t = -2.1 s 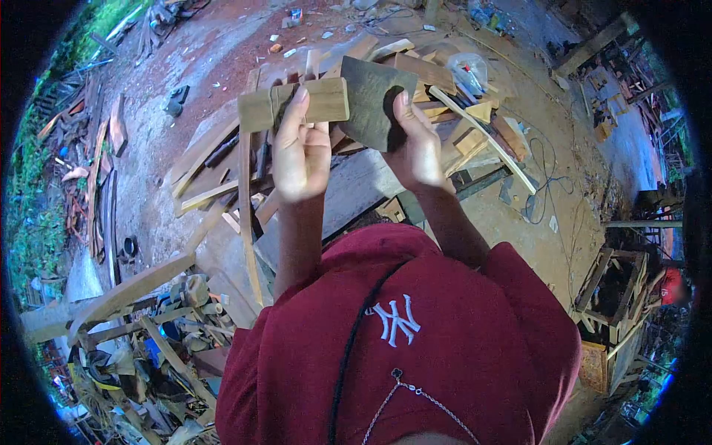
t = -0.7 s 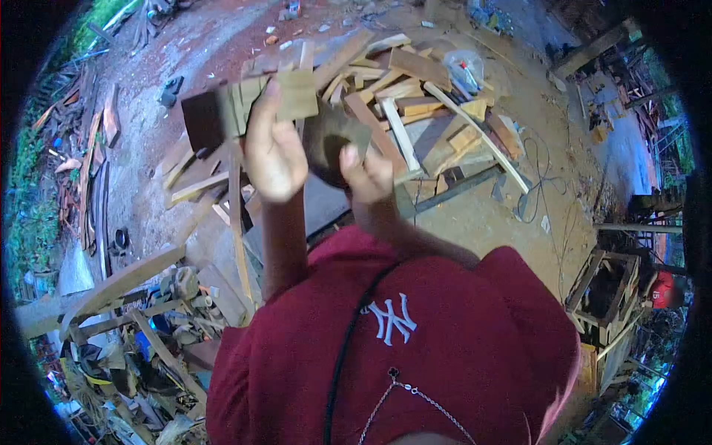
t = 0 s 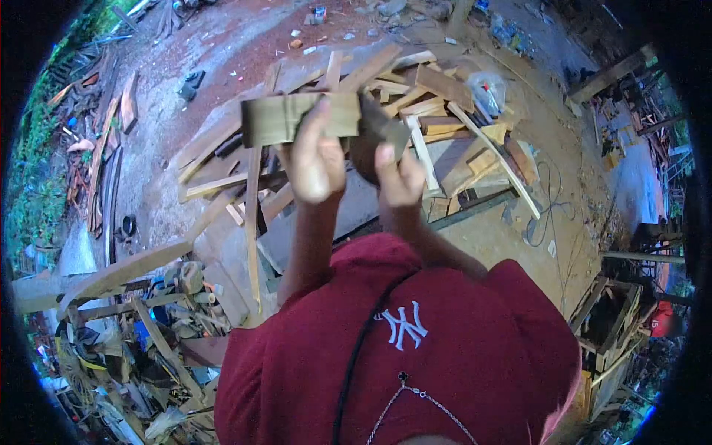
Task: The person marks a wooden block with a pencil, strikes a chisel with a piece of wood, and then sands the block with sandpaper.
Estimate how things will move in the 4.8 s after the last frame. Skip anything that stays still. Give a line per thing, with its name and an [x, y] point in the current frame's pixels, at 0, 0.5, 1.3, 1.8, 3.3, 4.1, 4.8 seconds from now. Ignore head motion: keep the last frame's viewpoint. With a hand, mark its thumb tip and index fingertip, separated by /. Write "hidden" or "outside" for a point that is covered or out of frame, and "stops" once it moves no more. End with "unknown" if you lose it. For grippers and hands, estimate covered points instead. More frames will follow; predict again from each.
small wooden block: [299, 119] [281, 108] [302, 112] [331, 120] [357, 174] [370, 156] [344, 148]
dark sandpaper sheet: [378, 136] [356, 138] [367, 106] [447, 132] [389, 135] [381, 185] [479, 116]
left hand: [312, 109]/[316, 93] [304, 101]/[304, 83] [308, 106]/[319, 90] [282, 95]/[328, 86] [330, 129]/[371, 125] [363, 127]/[392, 131] [333, 117]/[379, 119]
right hand: [387, 147]/[369, 158] [364, 153]/[354, 127] [371, 141]/[366, 116] [453, 149]/[437, 147] [434, 160]/[415, 144] [414, 193]/[384, 177] [524, 118]/[492, 93]

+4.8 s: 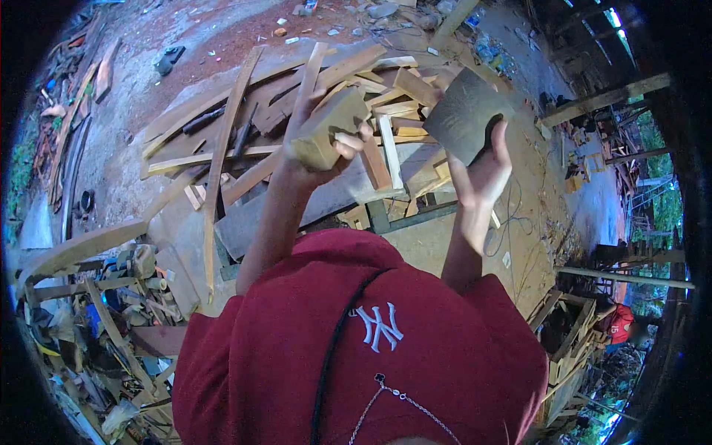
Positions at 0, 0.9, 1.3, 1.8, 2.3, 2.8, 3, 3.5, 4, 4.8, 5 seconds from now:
small wooden block: [328, 128] [340, 126] [338, 142] [347, 138] [344, 134] [348, 125] [348, 125] [337, 127] [344, 142] [362, 145] [357, 152]
dark sandpaper sheet: [465, 116] [430, 124] [376, 112] [392, 101] [366, 142] [353, 166] [449, 87] [371, 132] [388, 107] [360, 183] [388, 158]
left hand: [323, 95]/[368, 104] [323, 94]/[355, 99] [335, 108]/[351, 100] [347, 108]/[361, 104] [336, 100]/[356, 97] [330, 89]/[350, 88] [330, 89]/[363, 104] [323, 98]/[345, 103] [339, 112]/[365, 131] [343, 111]/[372, 126] [344, 109]/[374, 125]
right hand: [509, 123]/[481, 97] [439, 120]/[412, 109] [368, 158]/[373, 118] [377, 128]/[390, 100] [359, 153]/[379, 125] [358, 168]/[360, 137] [423, 89]/[424, 93] [365, 177]/[360, 147] [372, 151]/[370, 112] [377, 183]/[370, 171] [381, 176]/[376, 160]

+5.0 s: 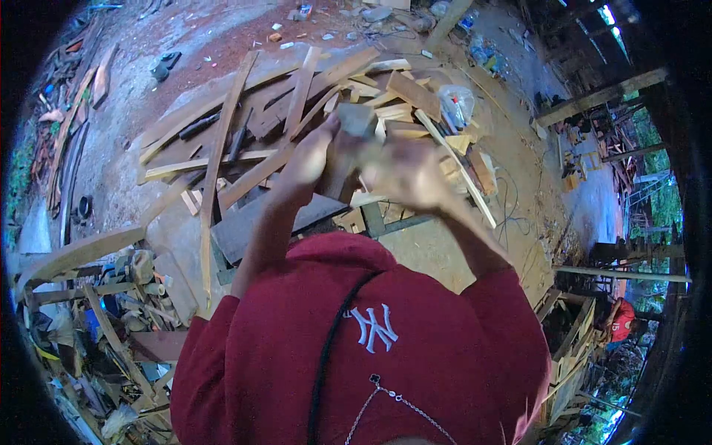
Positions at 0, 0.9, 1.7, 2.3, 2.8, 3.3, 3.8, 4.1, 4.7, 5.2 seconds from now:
small wooden block: [346, 154] [343, 145] [325, 134] [329, 141] [339, 136] [340, 139] [335, 148] [340, 144] [327, 123] [325, 129]
dark sandpaper sheet: [376, 158] [392, 119] [362, 124] [375, 116] [342, 167] [354, 173] [381, 127] [415, 96] [422, 108] [345, 153]
left hand: [332, 112]/[362, 127] [335, 108]/[353, 126] [324, 102]/[347, 122] [326, 112]/[354, 128] [334, 101]/[361, 115] [337, 107]/[360, 118] [332, 112]/[359, 123] [334, 104]/[366, 115] [317, 99]/[349, 107] [312, 100]/[333, 108]
right hand: [370, 177]/[365, 161] [392, 116]/[384, 122] [357, 148]/[349, 125] [362, 141]/[367, 133] [345, 179]/[347, 160] [360, 176]/[357, 164] [377, 149]/[375, 144] [407, 110]/[404, 116] [415, 122]/[412, 114] [368, 162]/[336, 145]

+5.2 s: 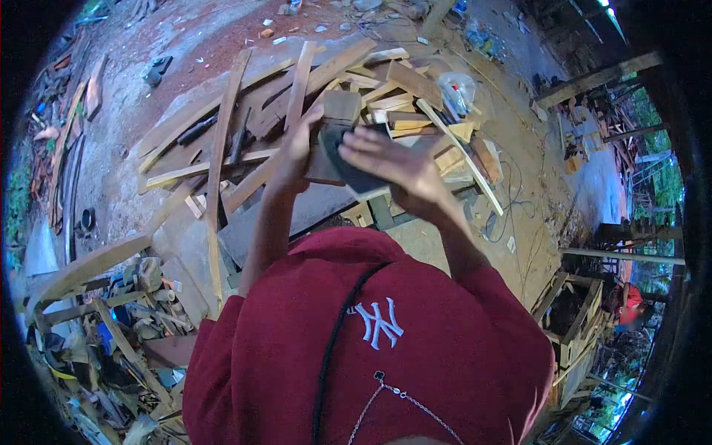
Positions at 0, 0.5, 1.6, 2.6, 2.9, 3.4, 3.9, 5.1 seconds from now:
small wooden block: [332, 131] [344, 126] [341, 151] [348, 136] [321, 134] [321, 100] [320, 167] [319, 199]
dark sandpaper sheet: [356, 158] [343, 173] [371, 118] [436, 113] [410, 124] [407, 125] [348, 160] [330, 187]
left hand: [316, 102]/[338, 107] [326, 113]/[349, 113] [333, 119]/[359, 132] [341, 114]/[351, 99] [297, 143]/[310, 97] [359, 117]/[325, 67] [331, 175]/[323, 156] [322, 189]/[318, 173]
right hand: [379, 165]/[346, 150] [386, 186]/[347, 168] [392, 161]/[363, 138] [447, 123]/[438, 106] [408, 140]/[394, 120] [415, 140]/[395, 124] [361, 174]/[342, 154] [340, 198]/[316, 184]

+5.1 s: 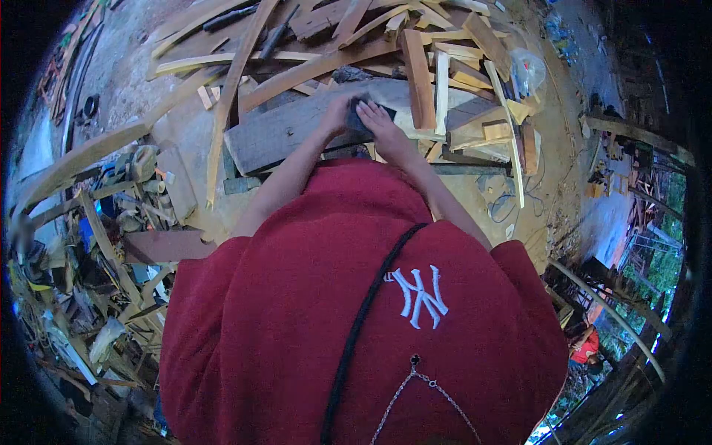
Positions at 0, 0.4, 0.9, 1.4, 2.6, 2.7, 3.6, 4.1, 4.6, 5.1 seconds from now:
small wooden block: [353, 122] [351, 124] [353, 113] [356, 106] [359, 102] [363, 108] [420, 56] [435, 74] [408, 89] [399, 104]
dark sandpaper sheet: [373, 116] [367, 110] [368, 98] [373, 123] [375, 119] [388, 134] [459, 117] [517, 104] [485, 80] [469, 93]
left hand: [360, 113]/[360, 95] [363, 119]/[365, 97] [369, 113]/[369, 92] [357, 108]/[363, 95] [365, 115]/[367, 94] [366, 116]/[367, 96] [419, 13]/[450, 34] [449, 25]/[482, 56] [439, 70]/[450, 62] [423, 61]/[451, 65]
right hand: [379, 131]/[358, 107] [373, 124]/[357, 100] [373, 115]/[360, 90] [377, 143]/[365, 115] [378, 137]/[366, 111] [391, 147]/[385, 126] [458, 123]/[454, 113] [513, 140]/[527, 102] [483, 116]/[479, 79] [472, 136]/[470, 99]

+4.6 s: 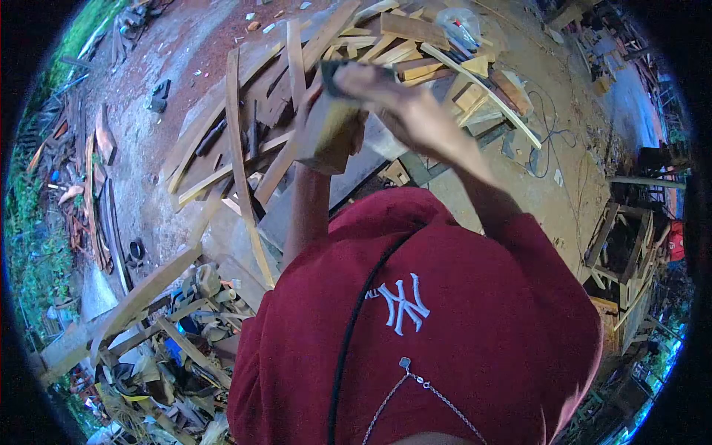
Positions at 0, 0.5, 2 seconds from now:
small wooden block: [328, 127] [328, 141] [298, 85]
dark sandpaper sheet: [354, 82] [338, 105] [306, 113]
left hand: [332, 99]/[346, 84] [321, 101]/[343, 87] [273, 102]/[296, 85]
right hand: [379, 106]/[347, 86] [373, 128]/[336, 110] [343, 131]/[307, 102]

